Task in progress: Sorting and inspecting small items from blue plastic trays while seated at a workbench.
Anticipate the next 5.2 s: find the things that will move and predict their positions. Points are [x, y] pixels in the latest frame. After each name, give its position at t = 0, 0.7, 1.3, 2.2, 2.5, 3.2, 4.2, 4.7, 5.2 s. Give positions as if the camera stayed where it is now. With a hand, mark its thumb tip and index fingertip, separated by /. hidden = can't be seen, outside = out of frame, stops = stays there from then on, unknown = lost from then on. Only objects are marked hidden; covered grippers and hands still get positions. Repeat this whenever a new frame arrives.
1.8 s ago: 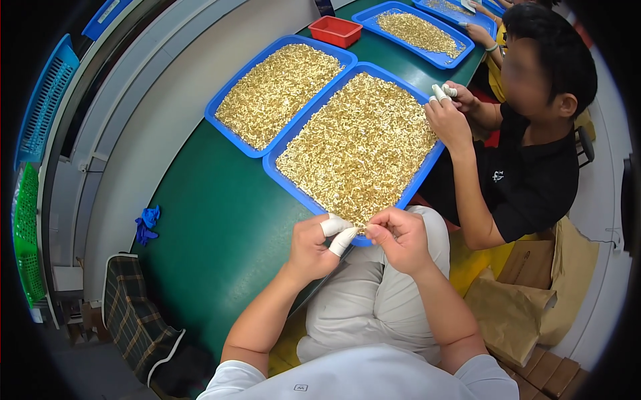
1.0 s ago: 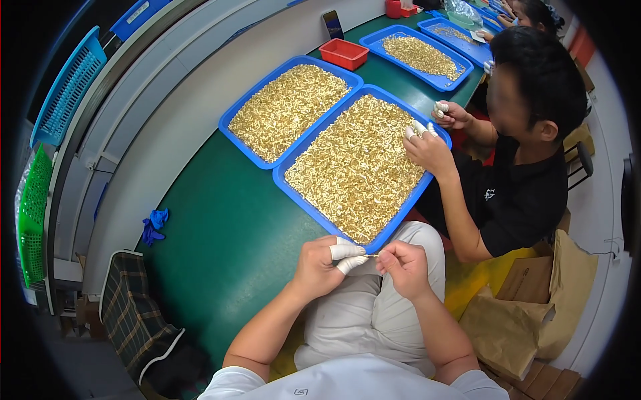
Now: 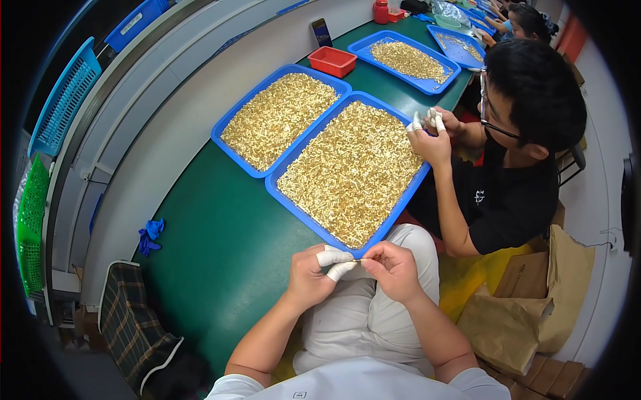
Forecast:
thin metal rod: [360, 261] [362, 262] [357, 263] [355, 263] [357, 269] [359, 268] [352, 266] [357, 255] [379, 243]
left hand: [353, 262]/[351, 257] [350, 262]/[347, 259] [352, 264]/[346, 261] [350, 264]/[346, 259] [352, 269]/[349, 263] [353, 272]/[350, 266] [350, 270]/[345, 263] [335, 251]/[331, 246] [282, 167]/[279, 158]
right hand: [367, 257]/[365, 262] [367, 261]/[365, 266] [364, 258]/[361, 266] [363, 258]/[360, 268] [359, 264]/[358, 276] [365, 261]/[362, 276] [357, 259]/[360, 277] [369, 248]/[369, 266] [386, 239]/[383, 252]

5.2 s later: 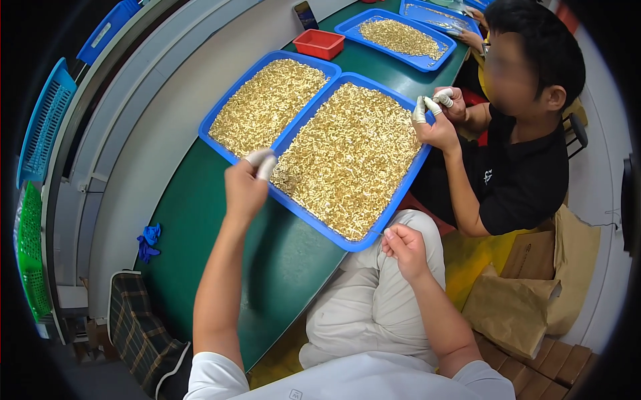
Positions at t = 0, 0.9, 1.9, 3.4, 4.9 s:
thin metal rod: [381, 233] [381, 218] [371, 229] [373, 223] [377, 221]
left hand: [272, 159]/[269, 149] [351, 210]/[350, 206] [360, 230]/[362, 224] [352, 223]/[351, 208] [351, 217]/[351, 211]
right hand: [388, 229]/[385, 242] [389, 214]/[384, 228] [376, 225]/[373, 239] [383, 220]/[376, 232] [387, 217]/[380, 232]

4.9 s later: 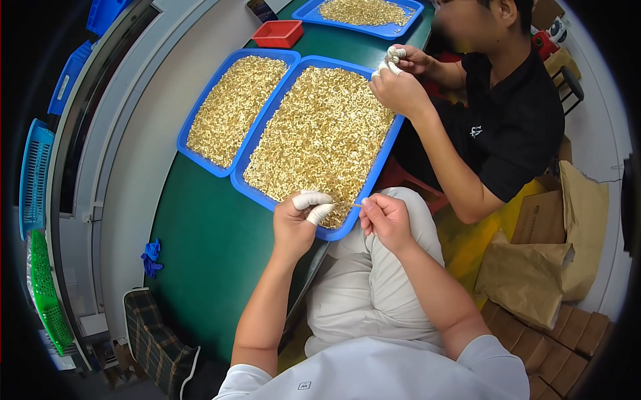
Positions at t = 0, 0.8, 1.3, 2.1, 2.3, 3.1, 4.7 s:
thin metal rod: [356, 205] [350, 212] [354, 206] [351, 210] [352, 210] [353, 209] [226, 77]
right hand: [365, 200]/[361, 216] [356, 208]/[356, 221] [364, 199]/[361, 215] [361, 204]/[358, 219] [361, 204]/[359, 219] [367, 200]/[363, 219] [229, 71]/[250, 77]

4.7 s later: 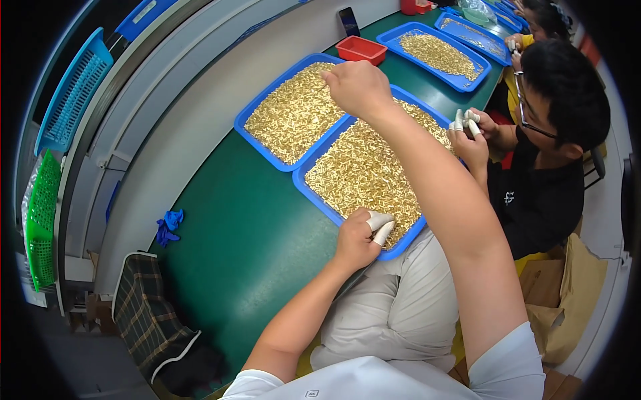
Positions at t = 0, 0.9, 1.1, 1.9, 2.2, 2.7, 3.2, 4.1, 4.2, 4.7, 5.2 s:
thin metal rod: [319, 76] [398, 196] [396, 199] [389, 201] [386, 199] [388, 201] [382, 202] [384, 207] [384, 207] [387, 202] [388, 203]
left hand: [389, 222]/[391, 217] [379, 200]/[377, 193] [372, 194]/[375, 189] [375, 196]/[376, 190] [373, 194]/[375, 187] [378, 195]/[379, 186] [373, 189]/[373, 190] [376, 197]/[373, 199] [375, 198]/[370, 202] [379, 201]/[379, 186] [371, 198]/[370, 191]
right hand: [326, 72]/[341, 84] [406, 191]/[400, 204] [405, 194]/[399, 207] [399, 199]/[394, 209] [396, 199]/[392, 208] [394, 201]/[390, 209] [392, 204]/[390, 211] [388, 207]/[390, 215] [387, 208]/[389, 214] [393, 202]/[391, 210] [395, 200]/[392, 208]

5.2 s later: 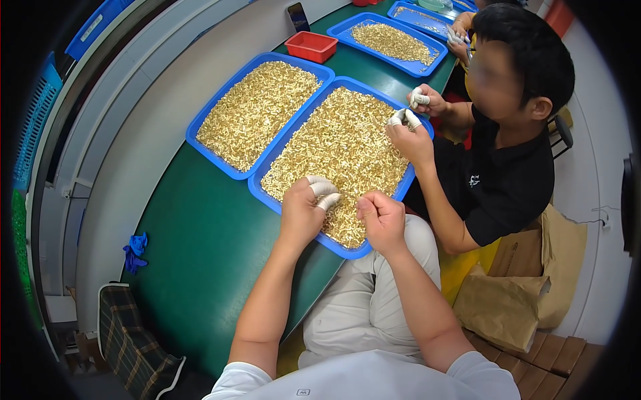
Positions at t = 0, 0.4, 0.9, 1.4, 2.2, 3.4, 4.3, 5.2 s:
thin metal rod: [354, 201] [348, 202] [344, 207] [356, 200] [349, 200] [355, 197] [270, 103] [332, 175]
left hand: [335, 197]/[334, 190] [336, 200]/[336, 192] [337, 207]/[336, 200] [339, 210]/[339, 198] [334, 198]/[335, 190] [342, 198]/[344, 192] [348, 190]/[350, 178] [325, 182]/[325, 174]
right hand: [361, 197]/[359, 205] [359, 200]/[359, 209] [350, 205]/[353, 211] [365, 196]/[361, 205] [359, 200]/[359, 210] [361, 198]/[362, 209] [272, 89]/[295, 100] [334, 166]/[339, 186]

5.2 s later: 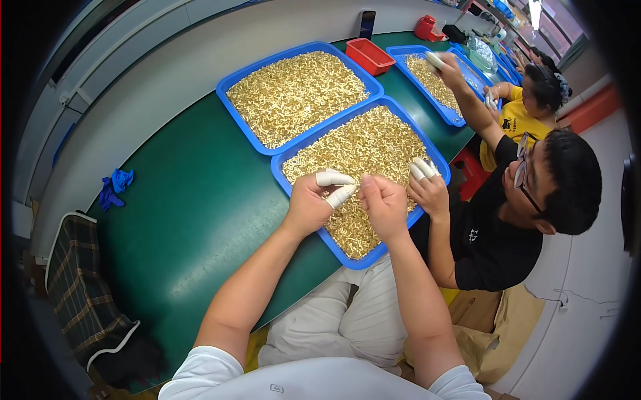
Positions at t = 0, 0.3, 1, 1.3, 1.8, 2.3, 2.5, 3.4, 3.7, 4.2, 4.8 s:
thin metal rod: [359, 184] [359, 187] [376, 105] [333, 93] [313, 104] [335, 162] [335, 165] [390, 175] [385, 203] [374, 200] [362, 205]
left hand: [349, 188]/[352, 181] [350, 193]/[353, 187] [350, 187]/[352, 171] [350, 187]/[354, 177] [350, 183]/[355, 176] [334, 168]/[333, 158] [328, 171]/[330, 164] [292, 118]/[291, 110] [341, 200]/[344, 178] [347, 191]/[348, 187] [344, 188]/[347, 185]
right hand: [364, 176]/[360, 197] [365, 178]/[359, 201] [389, 102]/[381, 130] [341, 83]/[353, 103] [323, 93]/[331, 109] [341, 154]/[343, 172] [340, 159]/[344, 176] [394, 172]/[383, 192] [393, 199]/[381, 211] [383, 199]/[373, 212] [373, 205]/[364, 217]

